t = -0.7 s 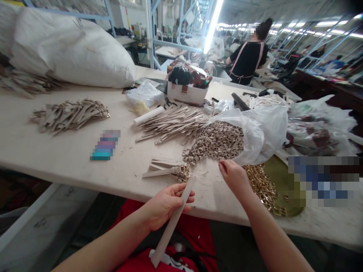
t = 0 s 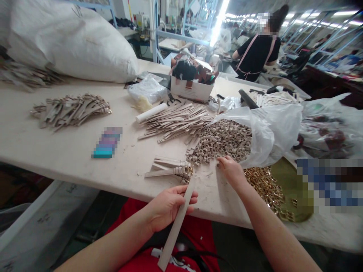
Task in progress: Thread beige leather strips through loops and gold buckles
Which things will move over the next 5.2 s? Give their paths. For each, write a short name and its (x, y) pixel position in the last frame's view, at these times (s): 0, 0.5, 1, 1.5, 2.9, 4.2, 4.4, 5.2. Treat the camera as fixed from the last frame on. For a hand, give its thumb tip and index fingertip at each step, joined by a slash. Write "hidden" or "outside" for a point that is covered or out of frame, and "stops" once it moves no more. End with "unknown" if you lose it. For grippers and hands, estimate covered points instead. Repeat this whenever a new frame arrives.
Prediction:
beige leather strip: (177, 223) (175, 230) (176, 228) (178, 221) (192, 197) (193, 192) (194, 196) (185, 183)
small beige loop: hidden (206, 179) (200, 190) (202, 189) (188, 200) hidden hidden (179, 188)
gold buckle: hidden hidden hidden hidden hidden hidden (236, 169) (192, 192)
left hand: (190, 205)/(196, 190) (189, 208)/(194, 196) (190, 207)/(196, 197) (191, 198)/(198, 193) (189, 200)/(188, 210) (192, 194)/(189, 202) (192, 198)/(189, 207) (189, 190)/(188, 193)
right hand: (219, 163)/(216, 161) (209, 177)/(208, 172) (200, 193)/(199, 183) (206, 186)/(204, 193) (203, 194)/(204, 193) (236, 167)/(236, 168) (236, 168)/(237, 170) (190, 202)/(190, 185)

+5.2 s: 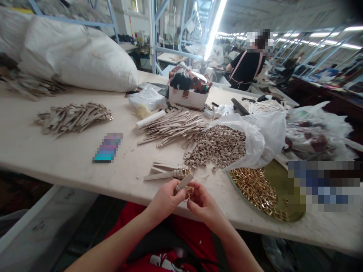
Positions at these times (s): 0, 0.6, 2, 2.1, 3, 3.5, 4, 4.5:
beige leather strip: (183, 184) (184, 189) (190, 195) (190, 195) (189, 200) stops
gold buckle: (189, 192) (193, 187) (184, 200) (184, 200) (183, 204) (184, 205) (184, 203) (187, 201)
left hand: (186, 190)/(186, 194) (183, 192)/(182, 201) (184, 201)/(183, 207) (185, 201)/(183, 206) (184, 205)/(181, 212) (187, 211)/(181, 216) (188, 209)/(181, 214) (191, 204)/(188, 202)
right hand: (188, 202)/(188, 185) (196, 189)/(196, 186) (190, 196)/(188, 200) (190, 196)/(190, 201) (189, 201)/(187, 204) (187, 204)/(188, 208) (186, 203)/(189, 208) (194, 200)/(190, 209)

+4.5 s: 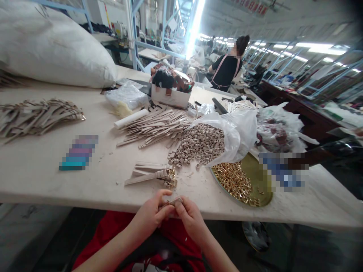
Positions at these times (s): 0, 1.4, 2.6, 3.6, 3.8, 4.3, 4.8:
beige leather strip: (174, 201) (169, 200) (170, 215) (169, 210) (168, 211) (166, 217) (164, 226)
small beige loop: hidden hidden (166, 209) (169, 210) (168, 212) (167, 217) (165, 226)
gold buckle: (170, 202) (164, 202) (171, 207) (175, 206) (175, 209) (179, 212) (177, 221)
left hand: (174, 206)/(171, 204) (166, 206)/(168, 198) (170, 209)/(168, 211) (169, 214)/(165, 226) (167, 218)/(167, 225) (166, 221)/(168, 223) (168, 227)/(168, 233)
right hand: (177, 201)/(173, 211) (172, 201)/(171, 202) (172, 204)/(172, 211) (170, 213)/(173, 207) (170, 214)/(171, 207) (173, 214)/(175, 213) (171, 221)/(173, 221)

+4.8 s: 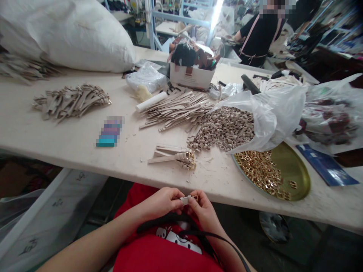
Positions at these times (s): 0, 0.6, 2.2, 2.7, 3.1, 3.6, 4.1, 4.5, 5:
beige leather strip: (183, 200) (180, 219) hidden hidden hidden hidden hidden hidden hidden
small beige loop: (184, 201) (180, 220) hidden hidden hidden hidden hidden hidden hidden
gold buckle: (195, 198) (193, 219) hidden hidden hidden hidden hidden hidden hidden
bunch of buckled beige straps: (174, 156) (174, 156) (177, 154) (94, 100) hidden hidden hidden hidden hidden
beige leather strip: hidden hidden hidden hidden hidden (156, 123) (186, 148) (178, 188) (182, 186)
left hand: (188, 202)/(187, 206) (181, 222)/(174, 231) (169, 151)/(170, 149) (100, 104)/(100, 101) (173, 105)/(172, 103) (168, 114)/(167, 110) (187, 145)/(182, 144) (198, 175)/(201, 177) (194, 171)/(199, 166)
right hand: (190, 197)/(191, 198) (184, 219)/(187, 219) unknown

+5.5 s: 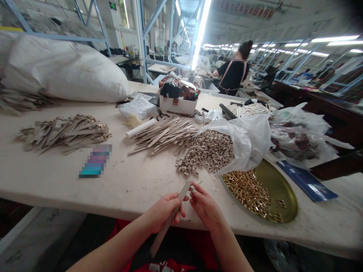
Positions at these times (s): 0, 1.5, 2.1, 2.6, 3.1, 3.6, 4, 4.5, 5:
beige leather strip: (171, 218) (185, 192) (187, 202) (187, 198) (186, 201) (189, 209) (189, 204) stops
small beige loop: (191, 188) (182, 194) hidden hidden hidden hidden hidden hidden hidden
gold buckle: hidden hidden (194, 196) (180, 202) (180, 204) (181, 211) (182, 208) stops
left hand: (183, 199)/(188, 201) (186, 193)/(183, 203) (188, 203)/(187, 210) (183, 208)/(183, 212) (185, 206)/(181, 214) (183, 215)/(179, 223) (185, 211)/(183, 218) (186, 215)/(182, 223) (189, 217)/(183, 226)
right hand: (193, 192)/(192, 183) (228, 180)/(230, 183) (196, 196)/(191, 189) (183, 204)/(184, 203) (187, 204)/(185, 205) (185, 216)/(186, 217) (188, 207)/(186, 212) (186, 208)/(188, 213) (186, 210)/(188, 215)

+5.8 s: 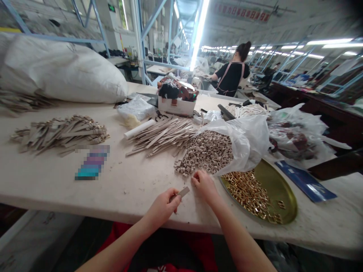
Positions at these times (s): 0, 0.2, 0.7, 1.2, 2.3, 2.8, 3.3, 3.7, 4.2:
beige leather strip: (182, 193) (181, 191) (180, 202) (182, 199) (178, 215) (178, 220) (168, 238) (180, 224) (169, 192)
small beige loop: hidden hidden hidden hidden (180, 215) (180, 219) (182, 229) (183, 224) hidden
gold buckle: (176, 196) (175, 195) (176, 197) (176, 200) (190, 209) (195, 217) (196, 222) (196, 220) (189, 190)
small beige loop: (192, 178) (188, 186) (184, 200) (179, 200) (186, 215) (184, 219) (185, 228) (186, 223) hidden
left hand: (181, 196)/(181, 201) (180, 193)/(178, 200) (181, 202)/(178, 211) (177, 203)/(180, 199) (180, 220)/(179, 219) (179, 224)/(183, 220) (183, 228)/(183, 227) (183, 228)/(180, 233) (173, 174)/(171, 173)
right hand: (194, 178)/(195, 179) (188, 189)/(192, 189) (186, 198)/(186, 196) (183, 202)/(184, 203) (189, 210)/(188, 213) (187, 213)/(187, 214) (188, 220)/(187, 226) (188, 217)/(185, 221) (185, 186)/(185, 184)

